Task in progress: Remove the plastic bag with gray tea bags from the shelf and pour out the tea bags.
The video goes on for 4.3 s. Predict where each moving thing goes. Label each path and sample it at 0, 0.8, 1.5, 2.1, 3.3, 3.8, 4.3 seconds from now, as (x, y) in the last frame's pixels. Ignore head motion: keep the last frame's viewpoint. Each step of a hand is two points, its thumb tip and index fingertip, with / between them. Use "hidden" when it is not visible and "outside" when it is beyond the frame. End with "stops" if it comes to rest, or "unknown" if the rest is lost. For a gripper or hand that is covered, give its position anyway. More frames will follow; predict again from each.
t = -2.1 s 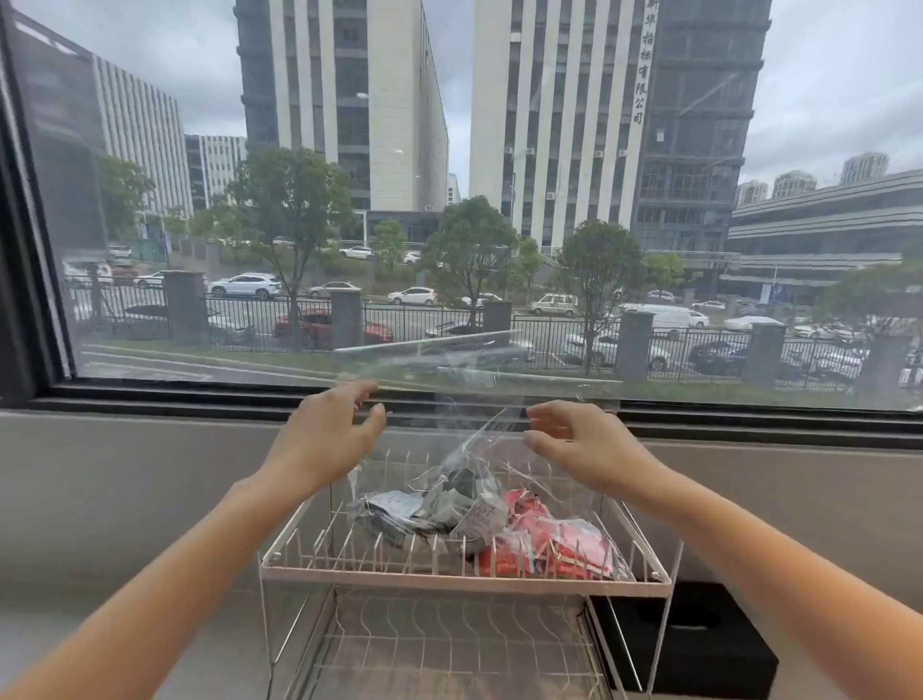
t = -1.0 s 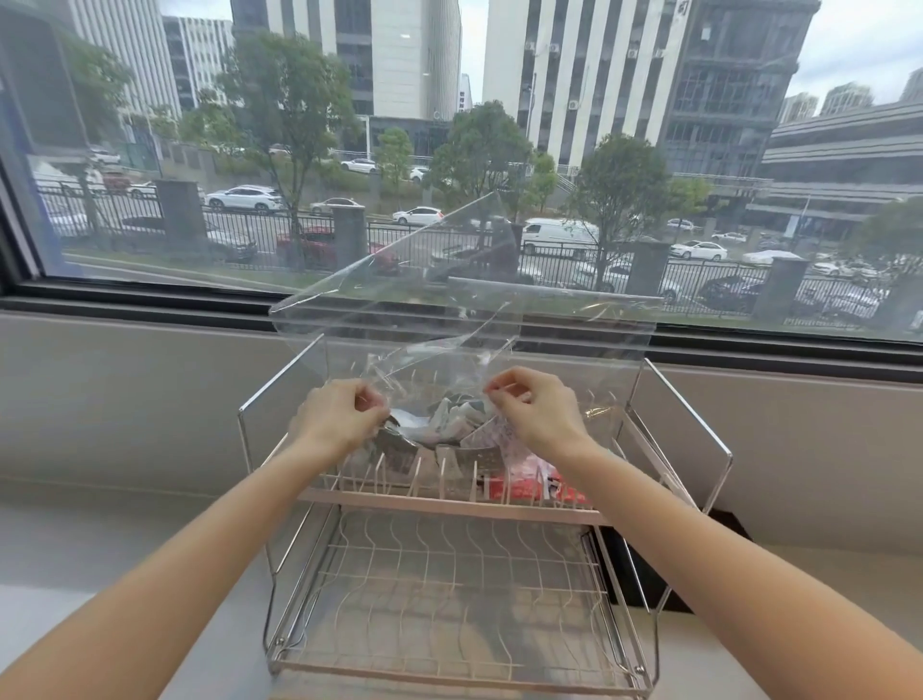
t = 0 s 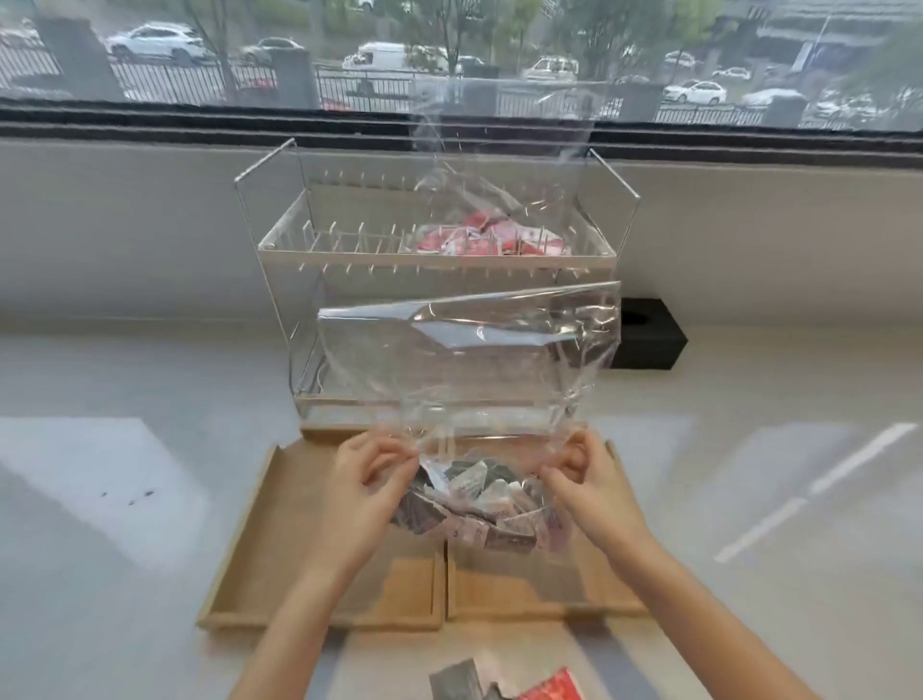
clear plastic bag for gray tea bags: (473, 433) (465, 486) (459, 511) (462, 518) (478, 486) (470, 476) (466, 470)
pile of gray tea bags: (476, 505) (465, 553) (453, 572) (456, 573) (466, 569) (466, 562) (461, 555)
left hand: (418, 463)/(425, 466) (372, 424)/(383, 421) (424, 440)/(437, 430) (414, 452)/(403, 430) (364, 420)/(363, 431) (358, 409)/(359, 418) (356, 402)/(360, 409)
right hand: (539, 467)/(539, 434) (588, 433)/(578, 440) (416, 371)/(411, 412) (430, 444)/(443, 468) (588, 380)/(592, 404) (709, 321)/(660, 273) (511, 556)/(525, 503)

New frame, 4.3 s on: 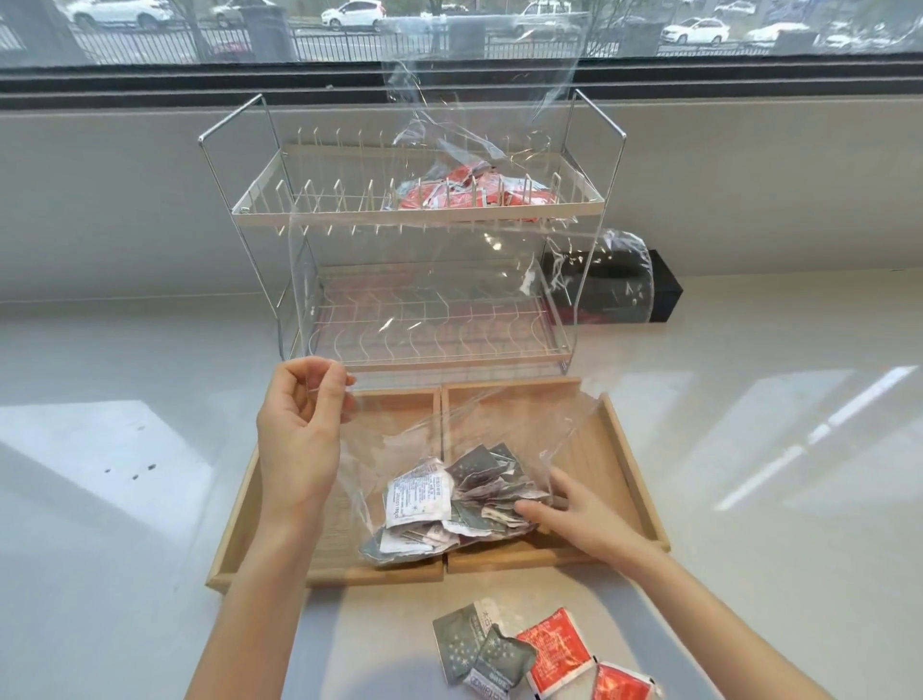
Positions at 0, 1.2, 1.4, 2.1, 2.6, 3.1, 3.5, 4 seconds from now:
clear plastic bag for gray tea bags: (454, 426) (477, 420) (511, 451) (537, 460) (545, 448) (538, 397) (545, 334) (547, 287)
pile of gray tea bags: (454, 508) (490, 499) (526, 512) (547, 490) (538, 464) (529, 439) (528, 421) (524, 437)
left hand: (338, 363)/(342, 369) (421, 489)/(419, 480) (460, 499)/(455, 497) (455, 519)/(460, 477) (436, 433)/(447, 437) (414, 351)/(427, 356) (399, 263)/(418, 269) (388, 170)/(410, 181)
right hand: (506, 508)/(521, 459) (540, 500)/(552, 486) (590, 505)/(597, 495) (651, 499)/(641, 471) (670, 402)/(660, 408) (676, 305)/(666, 347) (704, 205)/(699, 250) (742, 98)/(728, 153)

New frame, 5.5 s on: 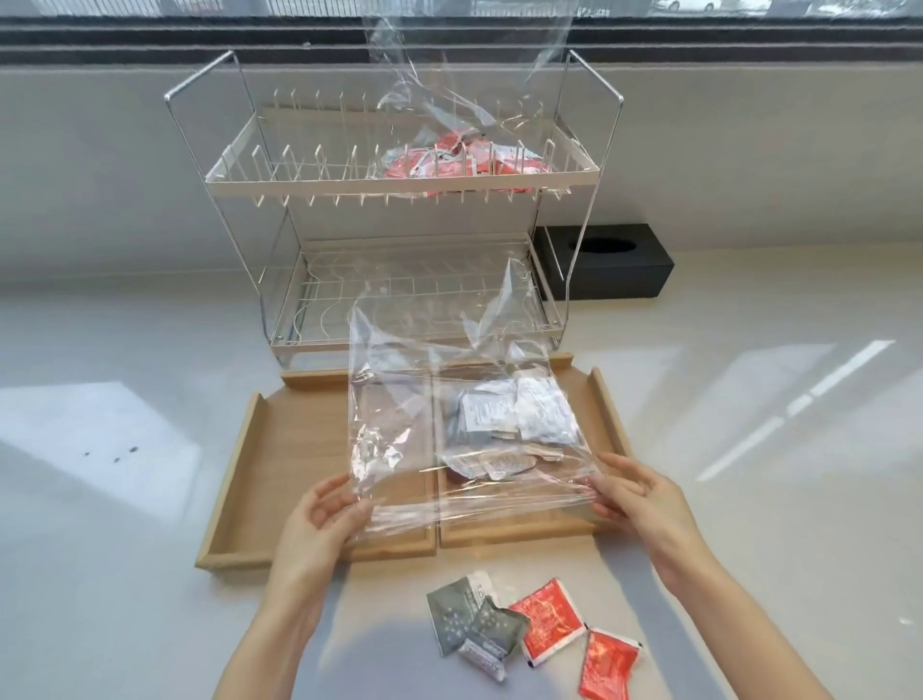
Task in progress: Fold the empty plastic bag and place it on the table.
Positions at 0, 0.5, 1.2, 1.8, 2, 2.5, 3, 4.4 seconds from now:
clear plastic bag for gray tea bags: (461, 419) (460, 431) (466, 444) (461, 444) (464, 445) (477, 456) (488, 445) (474, 409)
left hand: (370, 506)/(355, 473) (361, 482)/(379, 498) (363, 415)/(359, 414) (362, 424)/(370, 410) (370, 432)/(380, 418) (353, 411)/(342, 377) (359, 415)/(363, 393) (344, 435)/(355, 432)
right hand: (587, 479)/(590, 455) (578, 459)/(570, 466) (563, 383)/(562, 380) (558, 397)/(556, 399) (552, 407)/(560, 403) (575, 380)/(571, 368) (597, 367)/(594, 338) (584, 408)/(582, 398)

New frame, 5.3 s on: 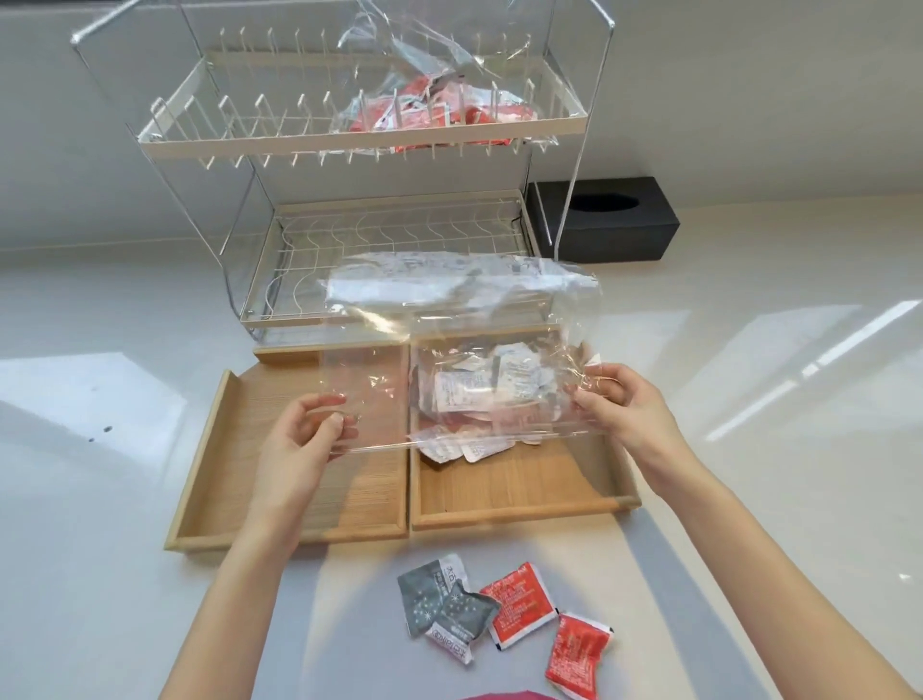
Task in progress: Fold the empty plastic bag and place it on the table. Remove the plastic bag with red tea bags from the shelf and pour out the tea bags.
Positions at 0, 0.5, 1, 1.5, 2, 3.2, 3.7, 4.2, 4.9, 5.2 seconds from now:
clear plastic bag for gray tea bags: (461, 361) (620, 328) (672, 293) (668, 302) (652, 315) stops
clear plastic bag for red tea bags: (440, 75) (440, 75) (440, 75) (440, 75) (440, 75) (440, 75) (434, 68) (435, 72) outside outside
pile of red tea bags: (440, 111) (440, 111) (440, 111) (440, 111) (440, 111) (440, 111) (435, 125) (436, 127) outside (331, 63)
left hand: (338, 414)/(347, 398) (529, 385)/(541, 367) (614, 338)/(591, 305) (622, 337)/(602, 317) (621, 300)/(591, 257) (366, 20)/outside (382, 78)/(326, 72) (362, 86)/(317, 79) outside outside
right hand: (575, 398)/(577, 374) (740, 355)/(739, 333) (763, 316)/(756, 301) (742, 322)/(748, 282) (710, 306)/(709, 247) (485, 2)/outside (482, 94)/(509, 79) (479, 49)/(492, 52) outside outside

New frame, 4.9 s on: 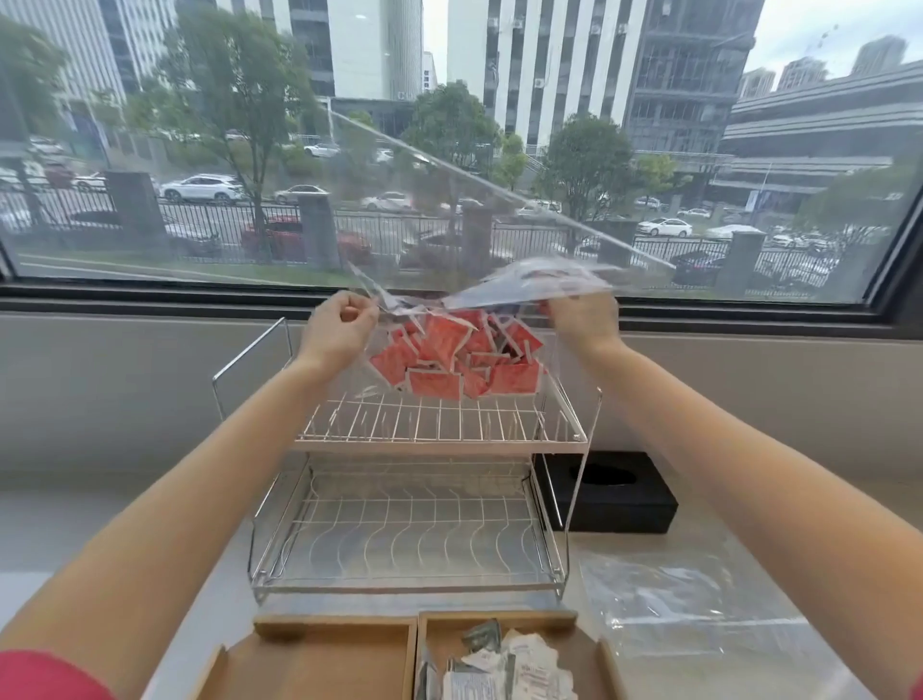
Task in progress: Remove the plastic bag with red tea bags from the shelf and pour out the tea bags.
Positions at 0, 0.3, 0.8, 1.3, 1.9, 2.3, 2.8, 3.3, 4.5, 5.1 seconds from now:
clear plastic bag for red tea bags: (461, 296) (427, 352) (396, 652) outside outside outside outside outside outside outside
pile of red tea bags: (456, 357) (418, 446) outside outside outside outside outside outside outside outside
left hand: (373, 303)/(374, 305) (312, 337)/(322, 346) (289, 672)/(310, 660) (322, 651)/(337, 608) (304, 611)/(321, 614) (352, 635)/(373, 623) (353, 653)/(357, 636) (334, 653)/(343, 647) (292, 631)/(299, 628) (293, 623)/(294, 629)
right hand: (544, 278)/(538, 273) (538, 315)/(537, 341) (499, 639)/(480, 660) (529, 613)/(524, 569) (552, 531)/(566, 478) (386, 549)/(373, 584) (351, 644)/(345, 675) (392, 531)/(384, 543) (508, 552)/(498, 557) (546, 509)/(541, 519)

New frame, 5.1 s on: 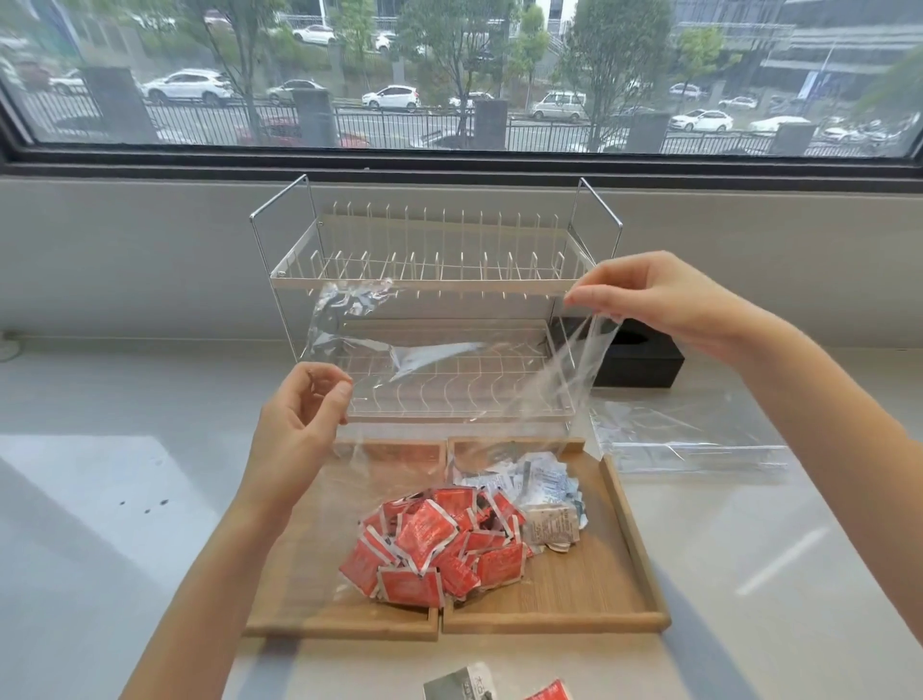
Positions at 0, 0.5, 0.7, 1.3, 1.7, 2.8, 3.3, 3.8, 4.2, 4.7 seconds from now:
clear plastic bag for red tea bags: (447, 447) (435, 459) (434, 455) (430, 460) (435, 464) (358, 526) (343, 485) (323, 440) (314, 372) (398, 376)
pile of red tea bags: (436, 546) (432, 547) (433, 545) (432, 549) (434, 543) (375, 560) (351, 509) (334, 543) (335, 563) (335, 563)
left hand: (352, 382)/(353, 386) (338, 380)/(346, 372) (337, 382)/(342, 372) (403, 546)/(349, 496) (389, 559)/(371, 522) (261, 586)/(286, 576) (194, 469)/(216, 460) (127, 402)/(141, 393) (78, 315)/(100, 305) (234, 391)/(237, 363)
right hand: (566, 295)/(561, 304) (563, 411)/(549, 407) (505, 519)/(520, 483) (494, 537)/(514, 508) (491, 534)/(513, 523) (450, 535)/(445, 519) (447, 401)/(441, 392) (435, 312)/(428, 303) (459, 239)/(450, 225) (536, 336)/(537, 321)

